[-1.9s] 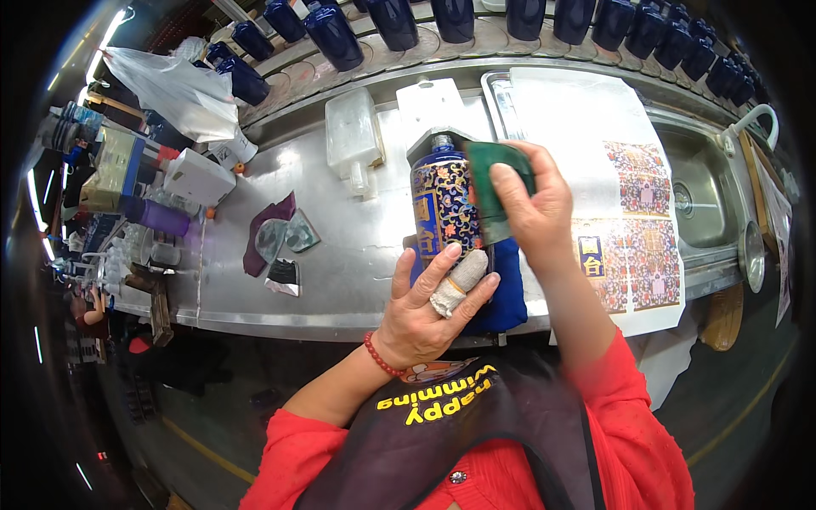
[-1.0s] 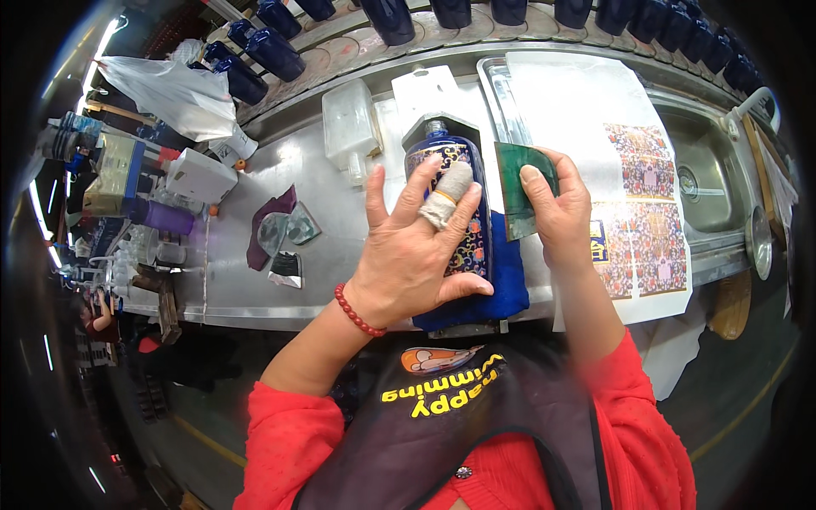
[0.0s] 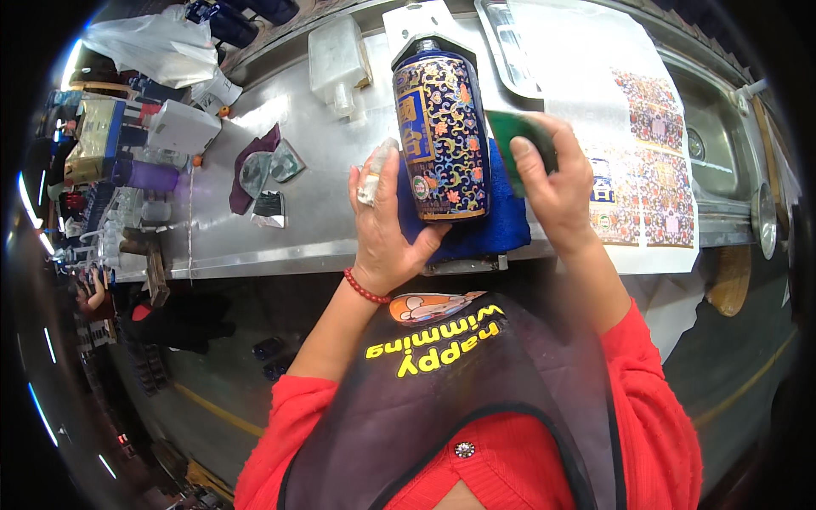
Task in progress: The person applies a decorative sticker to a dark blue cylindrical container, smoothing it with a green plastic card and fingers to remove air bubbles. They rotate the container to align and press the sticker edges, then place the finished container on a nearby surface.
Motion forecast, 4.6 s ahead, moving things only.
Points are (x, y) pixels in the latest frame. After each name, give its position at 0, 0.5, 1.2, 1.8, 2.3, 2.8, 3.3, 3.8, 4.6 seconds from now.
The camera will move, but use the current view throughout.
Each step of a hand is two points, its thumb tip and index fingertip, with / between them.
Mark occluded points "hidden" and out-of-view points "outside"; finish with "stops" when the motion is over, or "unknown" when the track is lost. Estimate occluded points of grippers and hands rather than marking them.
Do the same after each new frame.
green plastic card: (520, 143) (477, 264) (531, 206) (498, 207) (470, 209) (498, 206) (513, 231) (500, 249) (520, 171)
left hand: (450, 226)/(393, 149) (456, 224)/(402, 139) (450, 227)/(400, 130) (435, 217)/(399, 130) (455, 224)/(404, 136) (445, 207)/(404, 123) (449, 212)/(402, 126) (464, 229)/(402, 131) (470, 217)/(398, 133)
right hand: (510, 153)/(514, 130) (503, 247)/(475, 231) (526, 219)/(523, 196) (502, 254)/(488, 198) (514, 221)/(480, 209) (519, 223)/(499, 210) (524, 240)/(511, 224) (520, 247)/(503, 232) (521, 151)/(521, 120)

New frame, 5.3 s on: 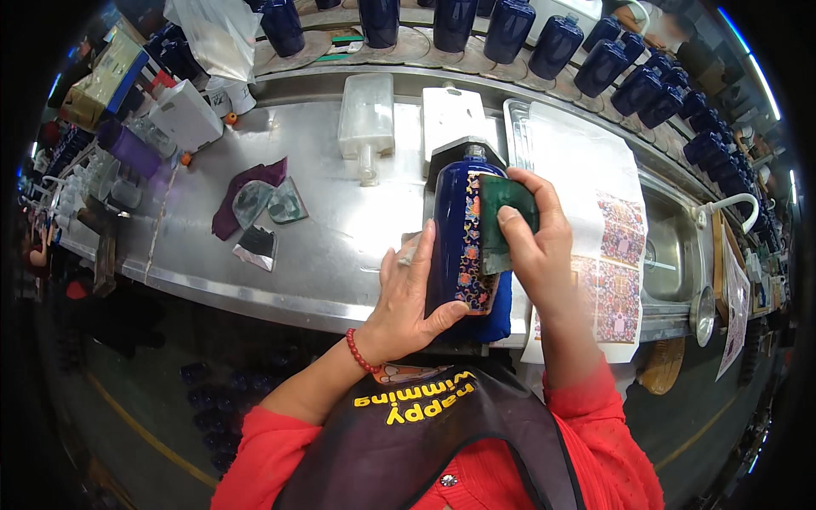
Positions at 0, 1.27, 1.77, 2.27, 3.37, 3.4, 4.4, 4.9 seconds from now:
green plastic card: (502, 218) (529, 223) (523, 219) (522, 216) (508, 214) (505, 213) (490, 222) (478, 231)
left hand: (467, 310)/(423, 225) (471, 166)/(466, 167) (464, 166)/(464, 166) (467, 166)/(466, 167) (439, 185)/(445, 172) (441, 190)/(444, 174) (440, 253)/(431, 206) (444, 267)/(430, 215)
right hand: (512, 213)/(515, 177) (534, 217)/(539, 185) (528, 212)/(531, 181) (526, 208)/(529, 177) (513, 196)/(515, 164) (511, 198)/(513, 168) (493, 207)/(493, 173) (483, 219)/(483, 187)

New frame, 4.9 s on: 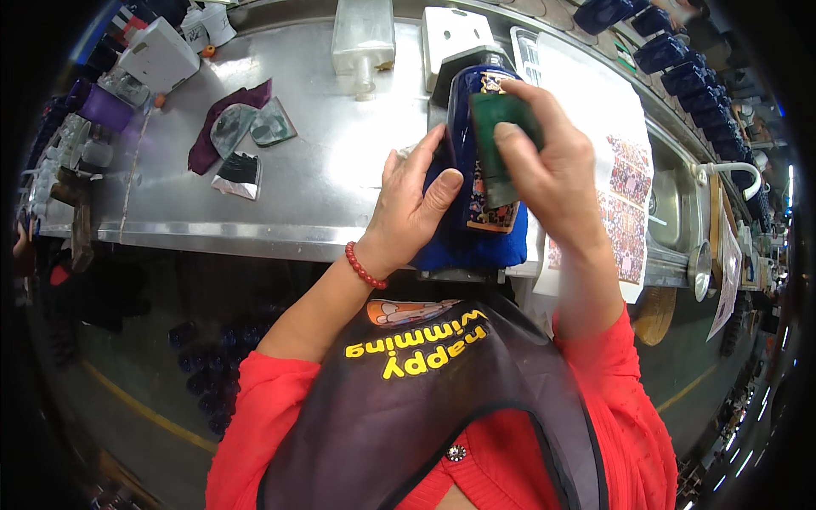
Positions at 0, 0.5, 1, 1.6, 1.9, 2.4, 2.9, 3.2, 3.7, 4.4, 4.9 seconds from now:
green plastic card: (500, 140) (543, 168) (500, 193) (533, 229) (490, 238) (501, 159) (490, 212) (542, 147) (555, 168) (520, 155) (520, 44)
left hand: (461, 179)/(437, 127) (482, 211)/(433, 128) (462, 211)/(430, 129) (468, 223)/(432, 146) (453, 214)/(430, 146) (463, 238)/(432, 153) (475, 237)/(441, 147) (490, 256)/(460, 147) (491, 222)/(470, 130) (486, 262)/(479, 177) (474, 248)/(460, 172)
right hand: (507, 127)/(505, 95) (547, 158)/(553, 126) (517, 213)/(506, 186) (522, 233)/(528, 210) (510, 264)/(497, 246) (514, 183)/(510, 154) (481, 203)/(471, 178) (536, 159)/(538, 140) (553, 168)/(554, 156) (531, 174)/(530, 148) (513, 74)/(513, 53)

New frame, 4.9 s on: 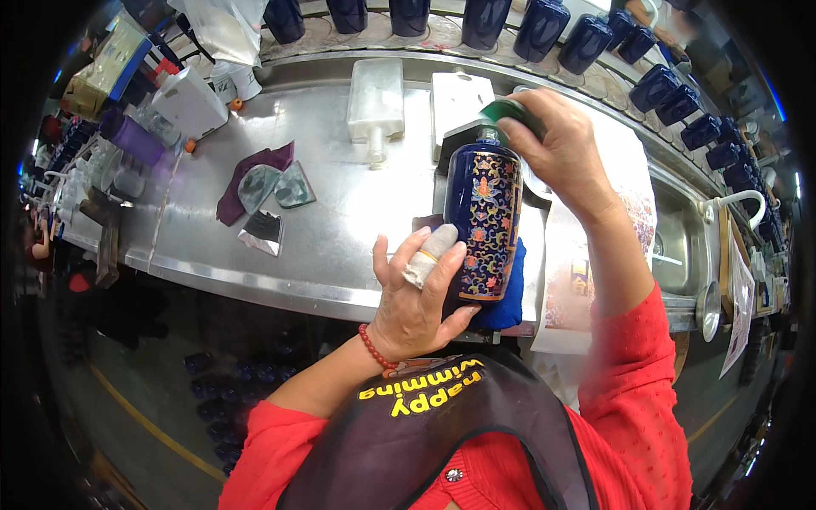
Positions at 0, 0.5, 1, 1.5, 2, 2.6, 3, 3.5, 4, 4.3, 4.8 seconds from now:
green plastic card: (513, 116) (485, 239) (510, 171) (481, 261) (552, 158) (520, 179) (543, 146) (502, 210) (509, 230) (492, 241) (489, 310)
left hand: (473, 310)/(457, 244) (474, 302)/(432, 220) (466, 305)/(428, 220) (477, 300)/(474, 246) (474, 303)/(448, 238) (467, 297)/(439, 229) (473, 299)/(444, 225) (470, 301)/(439, 226) (467, 296)/(426, 221) (457, 289)/(435, 215) (468, 294)/(437, 202)
right hand: (506, 147)/(506, 126) (507, 254)/(502, 240) (513, 198)/(507, 180) (505, 257)/(485, 254) (527, 192)/(528, 172) (517, 194)/(516, 175) (531, 162)/(535, 152) (528, 199)/(531, 169) (516, 228)/(520, 193) (511, 265)/(509, 241) (506, 305)/(504, 291)

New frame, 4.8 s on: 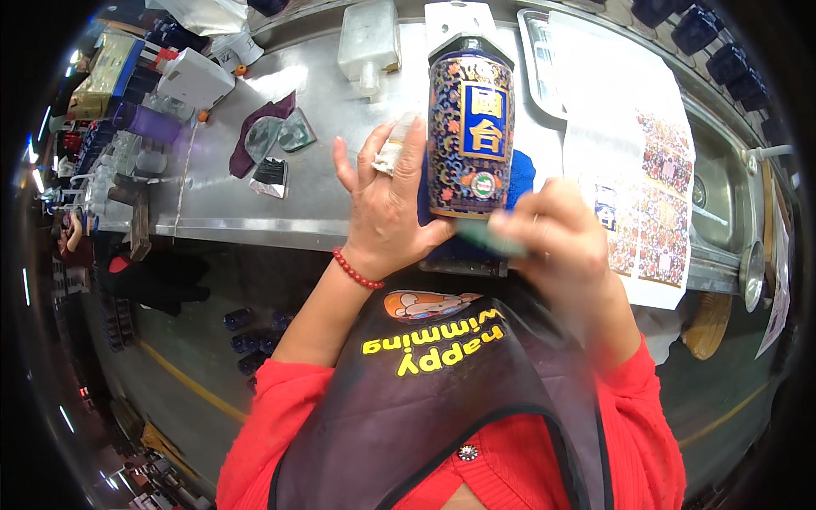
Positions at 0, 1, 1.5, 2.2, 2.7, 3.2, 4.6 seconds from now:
green plastic card: (486, 236) (532, 140) (529, 144) hidden hidden hidden (659, 59)
floral decorative sticker: (666, 153) (666, 153) (666, 153) (658, 156) (661, 155) (698, 152) (571, 169)
left hand: (470, 221)/(418, 120) (481, 226)/(424, 134) (487, 227)/(423, 131) (467, 231)/(407, 132) (466, 233)/(402, 133) (465, 233)/(402, 135) (574, 222)/(579, 105)
right hand: (511, 232)/(497, 211) (536, 127)/(531, 114) (531, 123)/(525, 110) (678, 131)/(686, 152) (681, 137)/(689, 137) (721, 150)/(722, 158) (596, 131)/(622, 117)

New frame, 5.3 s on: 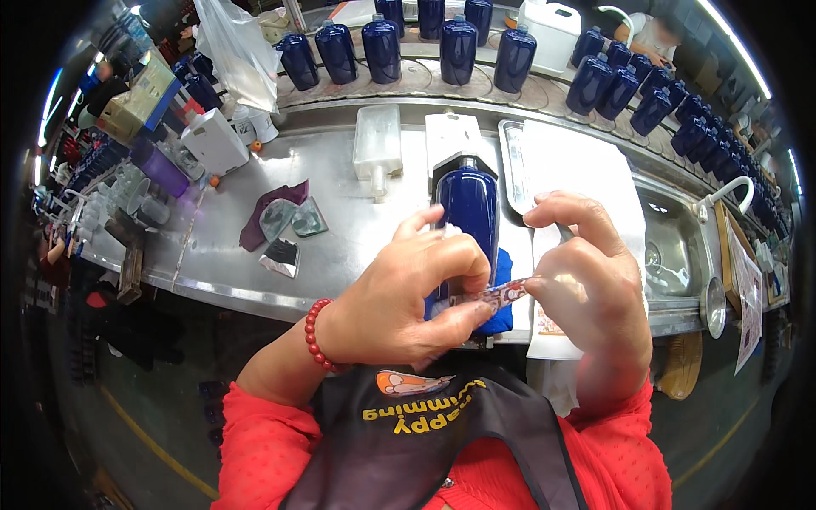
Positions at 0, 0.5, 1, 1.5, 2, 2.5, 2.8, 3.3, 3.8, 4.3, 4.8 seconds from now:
dark blue decorated bottle: (467, 217) (467, 217) (467, 217) (467, 217) (459, 207) (455, 206) (456, 214) (457, 234) (462, 222) (458, 218) (445, 227)
green plastic card: (565, 233) (589, 262) (528, 202) (528, 198) (515, 211) (520, 209) hidden hidden hidden hidden hidden
floral decorative sticker: (500, 296) (494, 310) (465, 245) (466, 228) (463, 223) (460, 221) (460, 226) (463, 237) stops
left hand: (479, 316)/(471, 298) (447, 343)/(435, 322) (431, 201)/(432, 209) (436, 184)/(437, 193) (463, 257)/(446, 195) (458, 290)/(434, 199) (456, 314)/(439, 229) (461, 287)/(456, 214) (462, 274)/(445, 200) (462, 285)/(438, 202) (464, 311)/(444, 245)
right hand: (529, 293)/(553, 280) (551, 296)/(572, 288) (498, 197)/(508, 202) (501, 192)/(502, 192) (478, 245)/(483, 197) (485, 246)/(493, 191) (484, 253)/(492, 195) (485, 274)/(490, 208) (483, 275)/(493, 204) (483, 281)/(495, 203) (488, 317)/(510, 220)

